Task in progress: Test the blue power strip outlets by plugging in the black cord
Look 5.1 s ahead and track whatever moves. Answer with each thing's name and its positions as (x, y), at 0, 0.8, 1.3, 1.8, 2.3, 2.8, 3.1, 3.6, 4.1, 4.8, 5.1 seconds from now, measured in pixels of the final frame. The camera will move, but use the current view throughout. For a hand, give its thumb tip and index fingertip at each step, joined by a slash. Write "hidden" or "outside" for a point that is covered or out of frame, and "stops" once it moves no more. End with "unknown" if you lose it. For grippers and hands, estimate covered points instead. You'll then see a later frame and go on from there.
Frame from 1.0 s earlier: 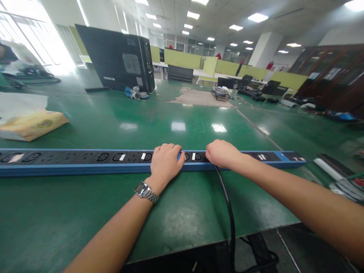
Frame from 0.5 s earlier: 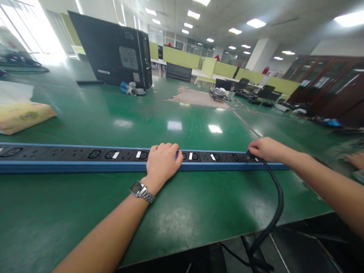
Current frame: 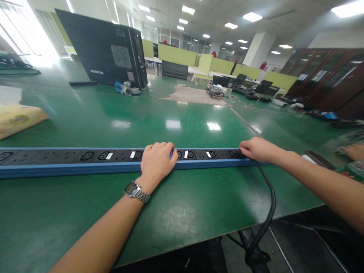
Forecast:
black power cord with plug: (273, 195) (295, 193) (308, 193) (302, 191) (272, 192) (235, 192) (230, 196) (198, 197) (194, 199) (126, 235) (141, 215)
left hand: (176, 150)/(173, 151) (176, 150)/(173, 151) (176, 151)/(174, 151) (113, 146)/(108, 149) (114, 147)/(109, 151) (114, 147)/(109, 150) (114, 148)/(110, 151) (114, 146)/(111, 151) (139, 155)/(137, 167) (102, 148)/(96, 170) (114, 148)/(108, 168)

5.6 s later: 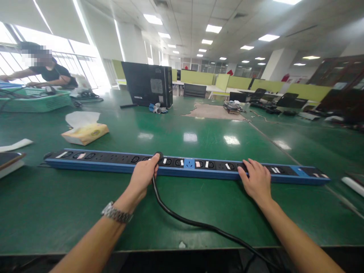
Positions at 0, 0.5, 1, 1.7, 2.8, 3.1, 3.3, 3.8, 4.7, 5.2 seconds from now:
black power cord with plug: (176, 216) (211, 203) (235, 208) (235, 205) (278, 192) (278, 201) (304, 198) (295, 202) (349, 219) (352, 224)
left hand: (164, 154)/(159, 170) (194, 157)/(190, 172) (226, 157)/(226, 174) (224, 158)/(225, 175) (198, 161)/(195, 157) stops
right hand: (240, 167)/(242, 160) (240, 167)/(243, 161) (240, 167)/(242, 160) (241, 165)/(243, 160) (244, 143)/(245, 146) (247, 155)/(248, 159) (263, 156)/(265, 158) (261, 158)/(264, 162) (290, 162)/(298, 169) (290, 160)/(298, 166)

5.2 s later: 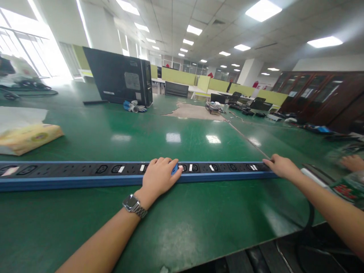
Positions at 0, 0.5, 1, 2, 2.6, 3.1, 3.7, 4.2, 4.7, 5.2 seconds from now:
black power cord with plug: (312, 212) (318, 214) (317, 221) hidden (317, 223) (317, 214) (311, 212) (287, 211) (287, 207) (259, 205)
left hand: (181, 170)/(177, 163) (181, 169)/(177, 163) (186, 177)/(178, 164) (186, 180)/(177, 165) (186, 183)/(177, 168) stops
right hand: (264, 160)/(270, 165) (271, 161)/(277, 167) (269, 162)/(277, 169) (267, 162)/(277, 170) (267, 161)/(277, 169) (262, 161)/(271, 168) (262, 157)/(273, 166) (239, 162)/(249, 171) (240, 156)/(250, 165) (204, 163)/(216, 168)

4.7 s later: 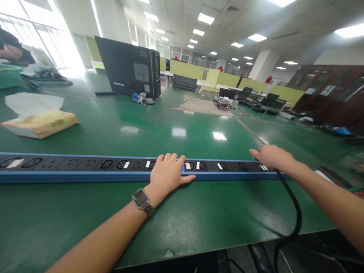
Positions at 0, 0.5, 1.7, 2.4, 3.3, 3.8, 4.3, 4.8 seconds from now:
black power cord with plug: (296, 205) (266, 200) (255, 199) (245, 204) (238, 208) (242, 205) (200, 211) (198, 217)
left hand: (193, 175)/(184, 160) (194, 175)/(184, 159) (193, 175)/(184, 159) (193, 175)/(185, 158) (215, 157)/(224, 171) (224, 139)/(232, 156) (184, 162)/(186, 180) (185, 164)/(188, 173)
right hand: (250, 150)/(260, 160) (212, 155)/(223, 161) (212, 157)/(218, 159) (202, 153)/(212, 162) (220, 153)/(222, 159) stops

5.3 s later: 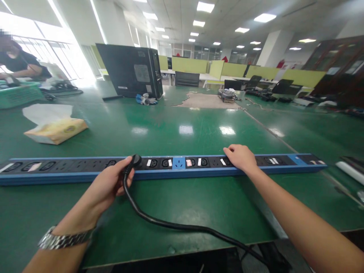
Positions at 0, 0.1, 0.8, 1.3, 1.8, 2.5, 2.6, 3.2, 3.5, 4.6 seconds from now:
black power cord with plug: (154, 221) (151, 225) (189, 213) (193, 210) (212, 213) (235, 202) (229, 205) (235, 207) stops
left hand: (134, 158)/(133, 172) (135, 160)/(132, 176) (180, 155)/(176, 179) (183, 157)/(176, 182) (219, 155)/(222, 176) (189, 155)/(186, 155) (190, 159)/(185, 160) stops
right hand: (225, 148)/(228, 155) (225, 149)/(228, 155) (225, 148)/(227, 156) (226, 148)/(228, 155) (226, 147)/(228, 154) (221, 146)/(221, 148) (217, 151)/(219, 150) (212, 162)/(217, 161) (221, 139)/(222, 134) (212, 158)/(218, 159)

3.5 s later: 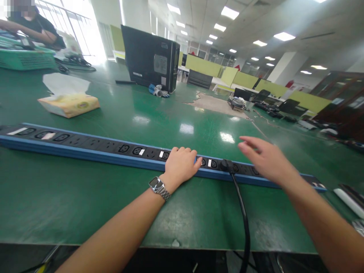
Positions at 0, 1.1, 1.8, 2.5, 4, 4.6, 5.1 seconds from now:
black power cord with plug: (243, 211) (244, 211) (243, 208) (238, 190) (238, 190) (240, 209) (302, 223)
left hand: (202, 158)/(194, 158) (202, 158)/(195, 157) (202, 158)/(194, 159) (201, 158)/(194, 160) (201, 158)/(193, 160) (209, 168)/(203, 156) (209, 168)/(203, 154)
right hand: (239, 145)/(237, 140) (223, 161)/(227, 163) (226, 162)/(225, 163) (187, 184)/(181, 194) (211, 162)/(215, 173) (221, 160)/(229, 170) unknown

